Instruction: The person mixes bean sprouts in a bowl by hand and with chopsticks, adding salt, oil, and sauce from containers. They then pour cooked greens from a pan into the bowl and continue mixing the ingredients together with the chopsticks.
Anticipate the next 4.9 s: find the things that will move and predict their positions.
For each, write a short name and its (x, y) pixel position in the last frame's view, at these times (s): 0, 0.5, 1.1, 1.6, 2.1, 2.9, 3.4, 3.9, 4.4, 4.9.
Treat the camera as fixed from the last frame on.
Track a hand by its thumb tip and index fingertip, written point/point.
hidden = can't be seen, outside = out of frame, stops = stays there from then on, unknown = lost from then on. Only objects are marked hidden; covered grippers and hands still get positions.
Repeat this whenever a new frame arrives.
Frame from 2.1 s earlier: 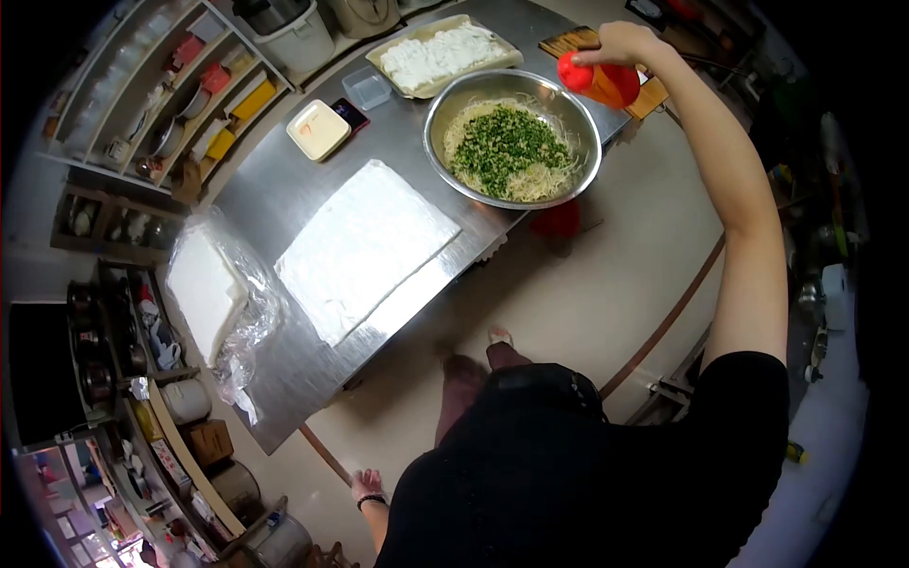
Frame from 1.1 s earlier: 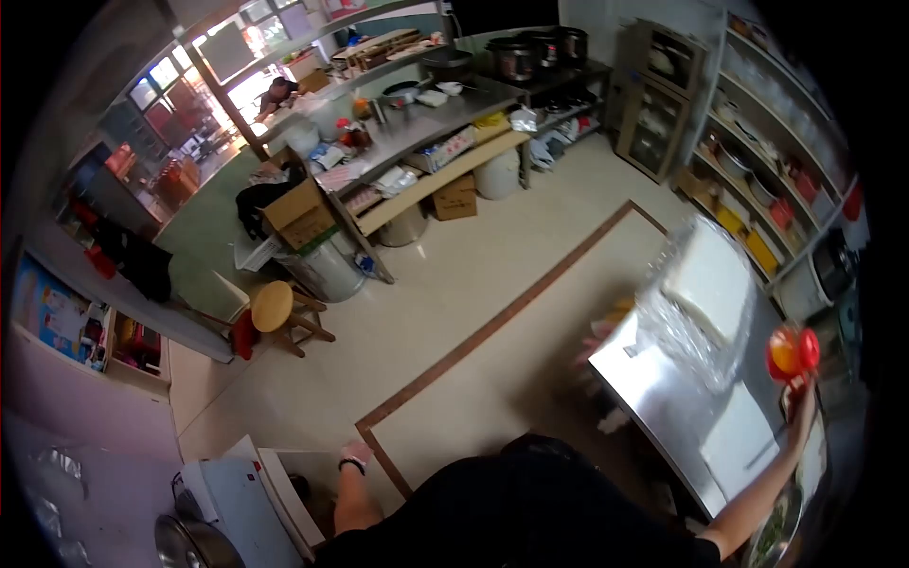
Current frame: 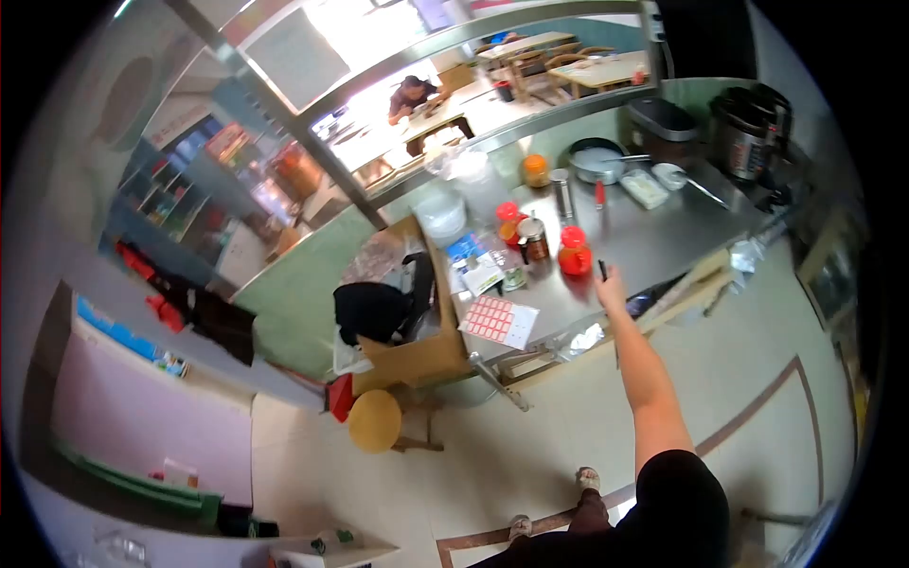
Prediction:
pair of dark chopsticks: (609, 301) outside hidden hidden hidden hidden hidden hidden hidden hidden
left hand: (451, 525)/(458, 526) (498, 497)/(496, 504) unknown
right hand: (596, 272)/(607, 274) outside unknown

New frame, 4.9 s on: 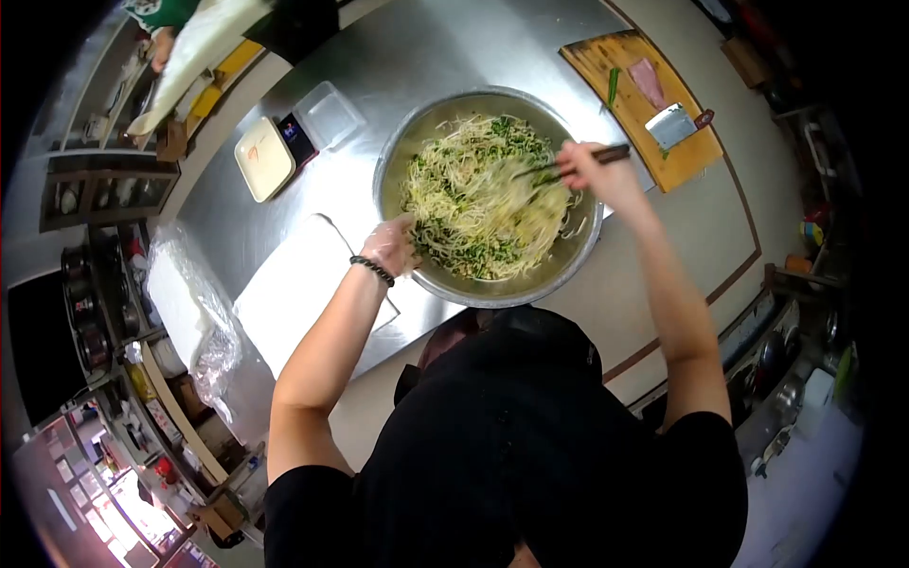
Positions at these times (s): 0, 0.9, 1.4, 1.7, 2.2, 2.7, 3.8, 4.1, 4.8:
pair of dark chopsticks: (575, 165) (543, 136) (565, 154) (586, 144) (536, 175) (546, 164) (595, 166) (585, 161) (605, 128)
bean sprouts with chopped greens: (483, 197) (498, 181) (497, 173) (507, 186) (511, 191) (494, 186) (500, 189) (502, 189) (499, 180)
left hand: (415, 212)/(413, 221) (450, 185)/(438, 178) (465, 178)/(450, 162) (477, 182)/(452, 154) (439, 212)/(438, 202) (470, 171)/(472, 174) (470, 182)/(472, 194) (462, 189)/(458, 175) (462, 171)/(459, 159)
right hand: (565, 147)/(558, 159) (534, 119)/(526, 138) (556, 132)/(542, 150) (587, 121)/(569, 135) (524, 163)/(516, 173) (534, 146)/(526, 164) (590, 141)/(581, 161) (571, 138)/(556, 154) (593, 108)/(581, 126)

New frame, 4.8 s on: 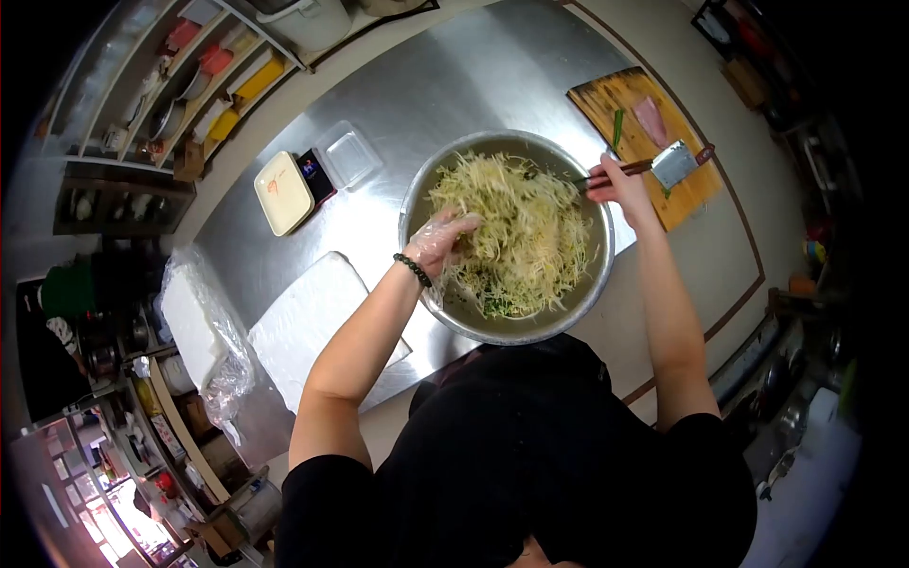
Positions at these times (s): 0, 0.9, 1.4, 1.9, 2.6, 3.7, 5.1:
pair of dark chopsticks: (609, 176) (579, 177) (541, 262) (579, 215) (586, 183) (546, 209) (607, 198)
left hand: (475, 221)/(473, 208) (502, 207)/(485, 182) (452, 253)/(459, 253) (486, 211)/(467, 203) (487, 194)/(467, 181) (475, 218)/(476, 223) (490, 241)/(476, 232)
right hand: (598, 157)/(587, 174) (581, 156)/(566, 171) (539, 256)/(532, 256) (575, 195)/(558, 207) (574, 160)/(563, 170) (545, 192)/(535, 200) (598, 180)/(589, 193)

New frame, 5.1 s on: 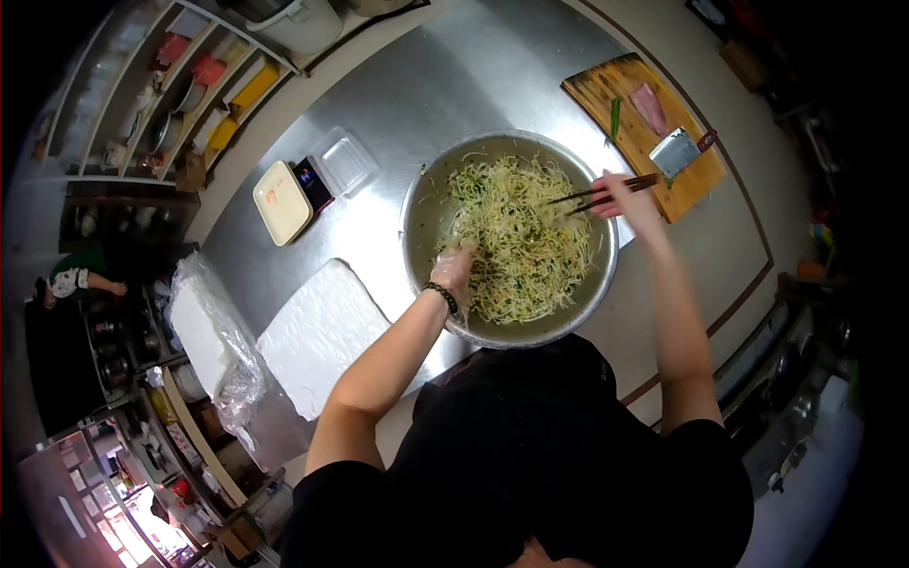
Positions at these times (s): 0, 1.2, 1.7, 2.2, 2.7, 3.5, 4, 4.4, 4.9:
pair of dark chopsticks: (605, 193) (561, 237) (547, 154) (591, 192) (595, 225) (590, 245) (596, 188) (565, 201) (561, 191)
bean sprouts with chopped greens: (516, 239) (507, 237) (515, 239) (512, 240) (519, 242) (509, 241) (508, 236) (501, 232) (497, 244)
left hand: (487, 242)/(474, 233) (484, 262)/(481, 266) (466, 228)/(470, 228) (464, 226)/(468, 228) (470, 203)/(479, 224) (463, 240)/(483, 247) (471, 230)/(472, 219) (472, 231)/(486, 226) (452, 224)/(444, 225)
right hand: (595, 175)/(587, 189) (561, 211)/(554, 230) (540, 138)/(536, 153) (580, 170)/(565, 184) (597, 205)/(581, 219) (587, 223)/(575, 241) (584, 170)/(571, 182) (561, 180)/(550, 197) (554, 183)/(545, 190)

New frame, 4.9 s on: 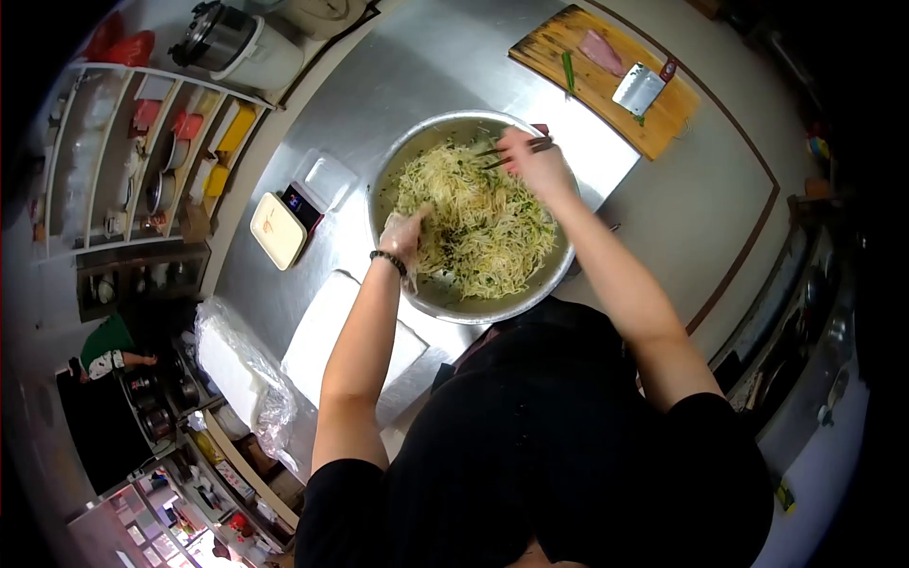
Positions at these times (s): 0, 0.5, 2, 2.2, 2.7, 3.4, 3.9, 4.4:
pair of dark chopsticks: (516, 151) (550, 229) (511, 192) (534, 168) (509, 156) (525, 209) (554, 154) (533, 166)
left hand: (428, 212)/(424, 214) (480, 257)/(475, 251) (426, 211)/(430, 215) (416, 222)/(416, 218) (409, 230)/(416, 232) (449, 226)/(468, 231) (409, 223)/(412, 223) (428, 215)/(437, 210)
right hand: (505, 145)/(501, 154) (544, 209)/(539, 225) (501, 175)/(493, 191) (515, 152)/(506, 168) (497, 154)/(493, 162) (517, 196)/(508, 211) (544, 135)/(537, 150) (518, 147)/(503, 167)

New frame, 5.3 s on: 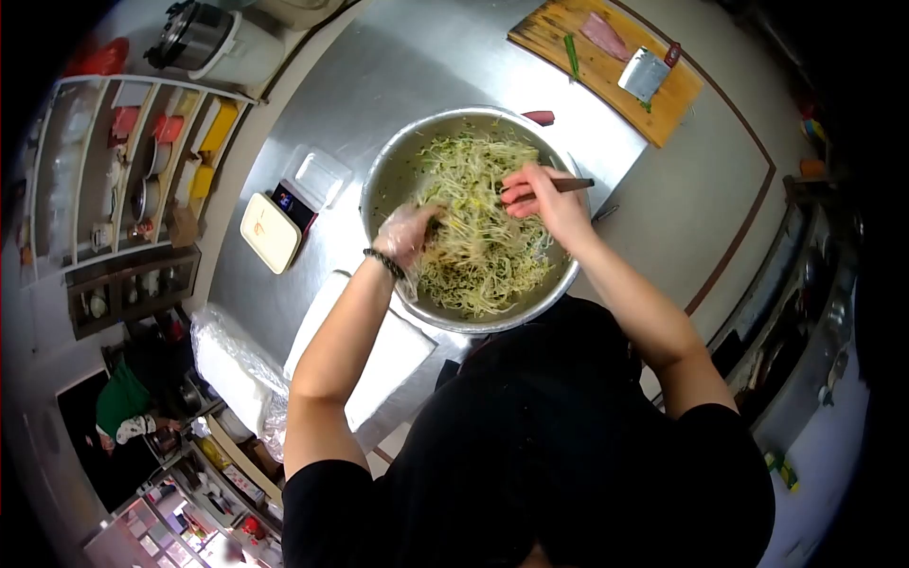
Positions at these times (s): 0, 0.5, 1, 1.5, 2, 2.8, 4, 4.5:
pair of dark chopsticks: (545, 189) (523, 171) (542, 145) (596, 190) (556, 185) (554, 139) (547, 165) (514, 174)
bean sprouts with chopped greens: (480, 222) (472, 221) (470, 218) (481, 220) (478, 219) (473, 213) (464, 209) (465, 211)
left hand: (437, 207)/(444, 208) (425, 227)/(455, 224) (429, 232)/(421, 225) (413, 231)/(416, 231) (446, 224)/(447, 216) (426, 232)/(439, 234) (410, 209)/(424, 206) (409, 224)/(436, 218)
right hand: (526, 164)/(509, 182) (511, 156)/(509, 170) (514, 139)/(504, 147) (578, 179)/(576, 187) (535, 173)/(525, 184) (538, 134)/(532, 138) (525, 146)/(510, 163) (492, 167)/(490, 182)

